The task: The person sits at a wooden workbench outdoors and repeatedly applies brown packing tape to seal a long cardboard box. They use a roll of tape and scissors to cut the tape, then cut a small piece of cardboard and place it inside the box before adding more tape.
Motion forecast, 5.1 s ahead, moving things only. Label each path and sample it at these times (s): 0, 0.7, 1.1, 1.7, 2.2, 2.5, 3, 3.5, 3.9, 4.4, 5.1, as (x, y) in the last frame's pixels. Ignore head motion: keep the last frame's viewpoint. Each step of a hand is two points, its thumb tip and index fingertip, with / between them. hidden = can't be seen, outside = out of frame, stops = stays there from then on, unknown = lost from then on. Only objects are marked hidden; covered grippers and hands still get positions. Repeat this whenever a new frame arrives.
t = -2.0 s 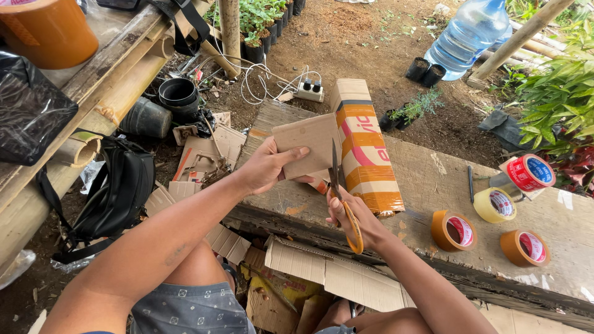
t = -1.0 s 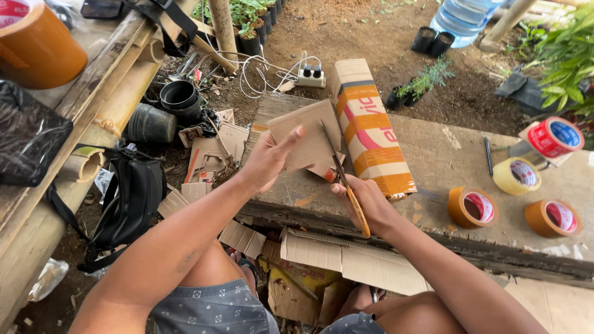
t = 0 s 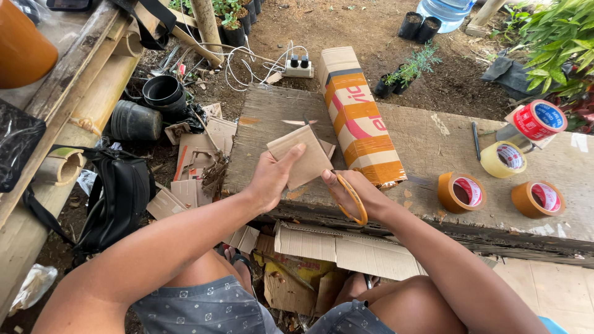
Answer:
orange-handled scissors: (338, 181) (443, 111) (452, 126) (424, 132) (406, 180) (408, 189) stops
small square cardboard piece: (300, 157) (373, 119) (370, 130) (333, 152) (280, 137) (270, 137) (249, 100) (260, 85) (260, 82) (299, 231) (306, 271)
long taped cardboard box: (360, 119) (360, 119) (360, 119) (360, 119) (360, 119) (360, 119) (367, 115) (389, 106) (295, 241) (304, 281) (307, 281)
cardboard scrap with orange print: (327, 150) (314, 150) (225, 149) hidden hidden hidden hidden hidden hidden hidden hidden
left hand: (300, 147)/(308, 148) (315, 174)/(322, 151) (231, 175)/(226, 148) (337, 149)/(337, 143) (270, 110)/(298, 111) (256, 105)/(293, 106) (272, 118)/(240, 77) (258, 109)/(259, 79) (249, 107)/(265, 82) (297, 275)/(288, 213) (315, 304)/(304, 255)
right hand: (324, 171)/(340, 197) (380, 133)/(403, 132) (384, 140)/(403, 142) (393, 140)/(397, 142) (414, 175)/(424, 184) (411, 153)/(420, 162) (388, 163)/(449, 118) (441, 79)/outside (340, 252)/(315, 152) (316, 303)/(296, 243) (325, 267)/(315, 239)

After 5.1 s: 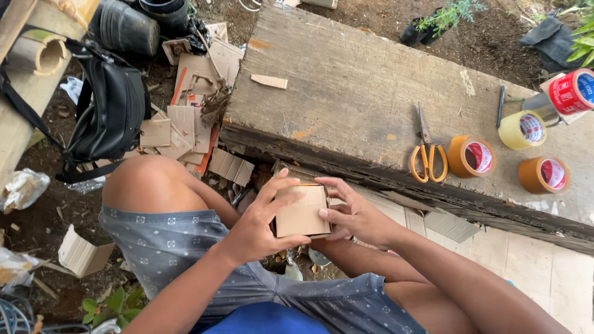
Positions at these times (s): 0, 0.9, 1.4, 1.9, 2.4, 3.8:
small square cardboard piece: (302, 211) (302, 216) (302, 218) (306, 214) (296, 247) outside
long taped cardboard box: (303, 219) (299, 219) (301, 218) (304, 218) (299, 238) (394, 28)
left hand: (305, 243)/(302, 194) (303, 255)/(281, 185) (303, 263)/(284, 198) (299, 235)/(303, 204) (264, 263)/(297, 236) (452, 1)/outside
right hand: (322, 211)/(316, 182) (315, 215)/(314, 191) (326, 251)/(314, 238) (317, 207)/(312, 187) (310, 232)/(311, 205) outside

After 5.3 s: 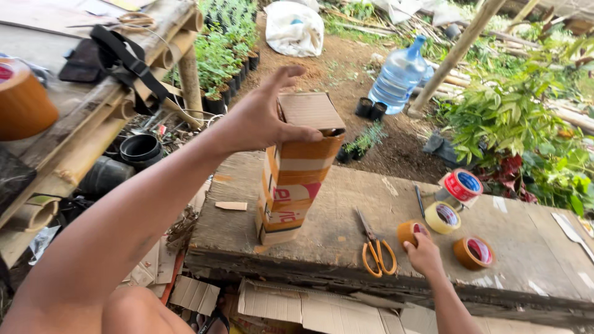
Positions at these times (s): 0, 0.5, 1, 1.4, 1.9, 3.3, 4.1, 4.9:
long taped cardboard box: (295, 174) (288, 159) stops
brown packing tape roll: (413, 234) (383, 217) (345, 271) (339, 151) (327, 34) (341, 75) (350, 192) (326, 197)
left hand: (321, 134)/(301, 68) (364, 265)/(352, 181) (318, 300)/(327, 224) (319, 169)/(326, 118) (304, 35)/(299, 25) (316, 73)/(319, 60) (321, 76)/(329, 67) (307, 100)/(316, 103)
right hand: (403, 237)/(411, 229) (401, 248)/(393, 226) (389, 282)/(368, 252) (360, 189)/(380, 163) (334, 109)/(355, 76) (376, 92)/(357, 86) (375, 202)/(353, 200) (337, 198)/(323, 193)

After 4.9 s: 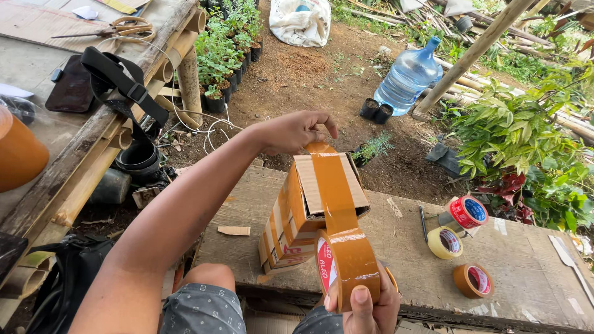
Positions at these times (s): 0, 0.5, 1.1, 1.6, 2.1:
small square cardboard piece: (329, 183) (329, 183) (322, 208) (314, 221) hidden
long taped cardboard box: (302, 221) (305, 224) (313, 246) (310, 248) (315, 239)
brown packing tape roll: (347, 269) (347, 274) (361, 259) (340, 277) (334, 287)
left hand: (324, 138)/(334, 139) (322, 176)/(330, 167) (308, 219)/(309, 146) (320, 259)/(352, 201) (318, 276)/(340, 232)
right hand: (363, 285)/(341, 257) (367, 289)/(346, 255) (398, 265)/(378, 278) (385, 278)/(345, 273) (375, 291)/(338, 286)

